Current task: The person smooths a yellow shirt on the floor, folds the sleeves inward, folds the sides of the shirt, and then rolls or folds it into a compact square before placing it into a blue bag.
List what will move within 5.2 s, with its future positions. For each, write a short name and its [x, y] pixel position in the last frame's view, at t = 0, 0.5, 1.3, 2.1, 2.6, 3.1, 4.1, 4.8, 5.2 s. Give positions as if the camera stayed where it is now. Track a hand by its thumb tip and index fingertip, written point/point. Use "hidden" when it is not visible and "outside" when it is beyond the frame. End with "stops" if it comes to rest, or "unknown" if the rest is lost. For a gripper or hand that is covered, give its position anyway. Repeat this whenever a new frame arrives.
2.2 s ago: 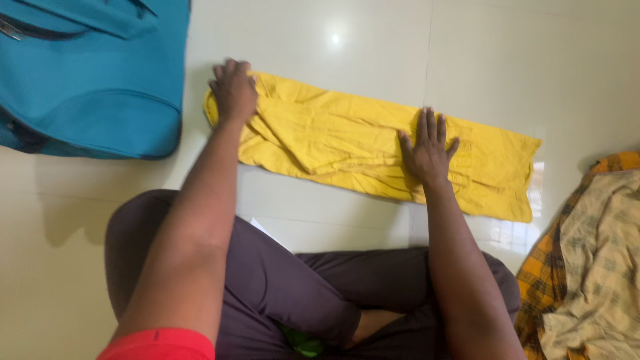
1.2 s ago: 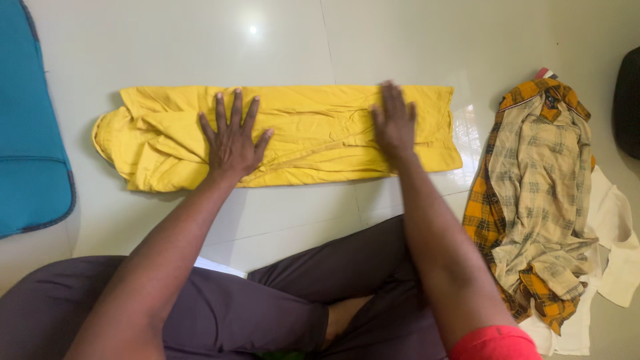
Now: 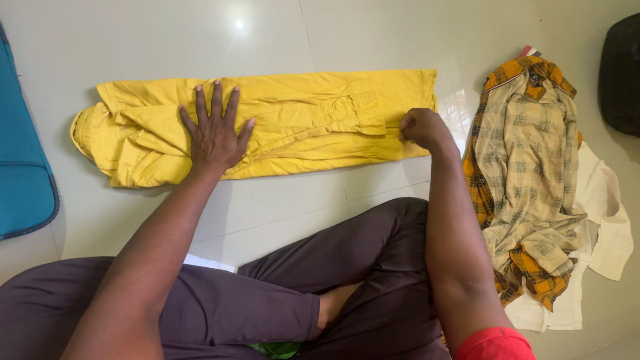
yellow button-up shirt: [260, 126] [263, 127] [287, 126] [294, 120] [294, 120] [294, 120] [294, 120] [304, 121] [290, 121]
left hand: [253, 121]/[235, 88] [251, 121]/[233, 89] [190, 125]/[160, 97] [185, 122]/[155, 95] [145, 103]/[110, 79] [210, 134]/[184, 109] [178, 121]/[150, 94] [177, 123]/[148, 97] [357, 125]/[338, 90]
right hand: [401, 136]/[405, 129] [330, 118]/[336, 88] [333, 118]/[338, 88] outside unknown

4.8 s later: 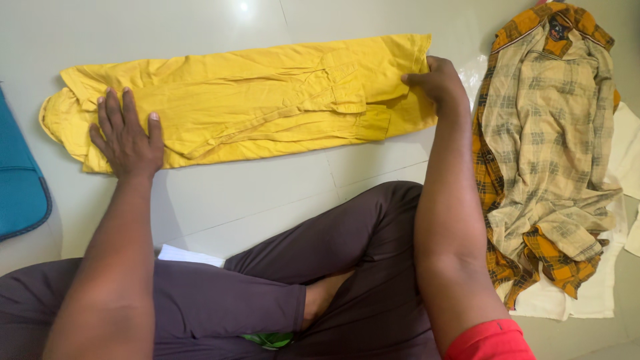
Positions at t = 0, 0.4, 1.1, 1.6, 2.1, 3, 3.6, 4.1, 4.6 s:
yellow button-up shirt: [245, 105] [226, 107] [141, 104] [142, 112] [155, 107] [150, 108] [160, 116] [152, 113] [152, 108]
left hand: [157, 114]/[125, 90] [349, 100]/[325, 61] [263, 79]/[282, 57] [237, 79]/[264, 60] [215, 85]/[258, 66] [256, 127]/[265, 108] [255, 123]/[239, 124] [244, 100]/[227, 89] [243, 94]/[237, 87]
right hand: [404, 79]/[407, 72] [406, 74]/[408, 73] [265, 54]/[279, 30] [280, 92]/[279, 60] [281, 90]/[280, 58] [275, 85]/[286, 47] [260, 110]/[258, 75] [258, 106]/[257, 93] [261, 94]/[262, 89]

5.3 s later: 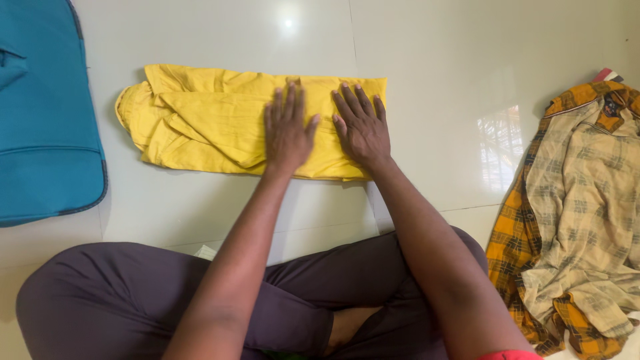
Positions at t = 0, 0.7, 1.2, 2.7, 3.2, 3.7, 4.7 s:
left hand: [318, 113]/[305, 86] [305, 106]/[299, 96] [296, 105]/[296, 87] [325, 124]/[299, 95] [304, 110]/[288, 101] [317, 118]/[314, 114] [300, 108]/[295, 101]
right hand: [336, 117]/[338, 92] [337, 115]/[339, 91] [336, 115]/[338, 90] [336, 120]/[343, 92] [365, 100]/[366, 94] [355, 99]/[357, 88] [332, 118]/[348, 86]

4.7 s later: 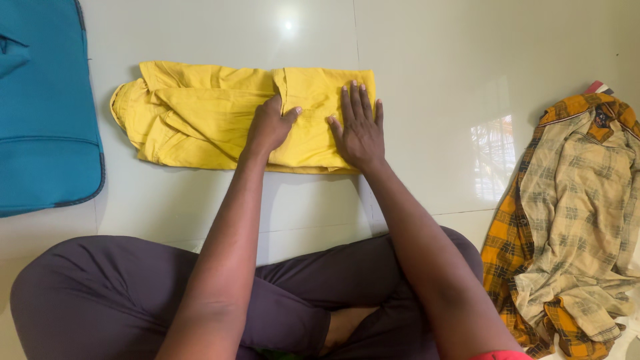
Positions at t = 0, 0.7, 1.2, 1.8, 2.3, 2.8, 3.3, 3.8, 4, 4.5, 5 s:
yellow button-up shirt: [246, 118] [243, 117] [249, 120] [276, 133] [365, 144] [347, 154] [328, 142] [334, 145] [329, 147] [322, 145] [327, 142]
left hand: [299, 108]/[293, 101] [285, 98]/[276, 104] [322, 127]/[313, 97] [345, 143]/[329, 109] [375, 182]/[379, 149] [329, 140]/[347, 130] [295, 125]/[324, 116] [278, 121]/[310, 120] [295, 145]/[287, 134] [306, 147]/[295, 119] [330, 119]/[323, 109]
right hand: [330, 118]/[347, 87] [323, 121]/[336, 86] [343, 109]/[362, 80] [377, 130]/[382, 128] [460, 144]/[469, 140] [360, 137]/[382, 117] [355, 127]/[360, 106] [343, 139]/[348, 110] [347, 137]/[350, 111] [351, 127]/[365, 98] [390, 131]/[392, 129]

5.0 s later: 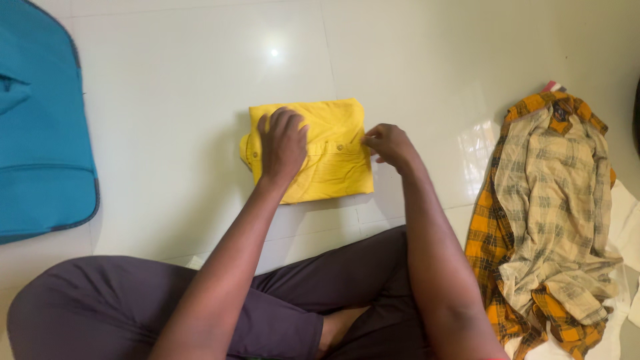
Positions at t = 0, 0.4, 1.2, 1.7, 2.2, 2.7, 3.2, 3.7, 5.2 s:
yellow button-up shirt: [308, 151] [308, 155] [313, 158] [314, 154] [325, 141] [298, 175] [296, 171] [297, 168] [298, 176]
left hand: [308, 129]/[300, 120] [353, 102]/[349, 103] [361, 108]/[356, 108] [307, 127]/[301, 127] [272, 129]/[313, 123] [250, 146]/[237, 146] [263, 155]/[251, 149] [263, 149]/[251, 148] [256, 232]/[243, 229]
right hand: [368, 136]/[370, 134] [358, 146]/[369, 137] [361, 149]/[363, 115] [352, 143]/[362, 134] [322, 202]/[317, 179] [322, 184]/[321, 176] [338, 139]/[345, 128] [339, 134]/[345, 132] [343, 198]/[352, 193]

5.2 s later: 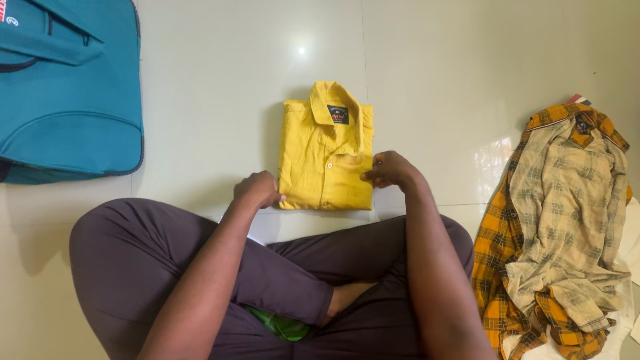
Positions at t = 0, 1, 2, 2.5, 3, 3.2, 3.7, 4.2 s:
left hand: [283, 196]/[271, 193] [309, 98]/[308, 96] [310, 101]/[303, 94] [303, 102]/[309, 81] [305, 126]/[322, 114] [314, 125]/[322, 115] [312, 127]/[320, 120] [328, 123]/[325, 110]
right hand: [365, 176]/[373, 172] [361, 109]/[362, 106] [355, 99]/[364, 94] [348, 101]/[363, 89] [344, 107]/[355, 92] [346, 113]/[353, 100] [333, 129]/[330, 120] [344, 129]/[346, 121]

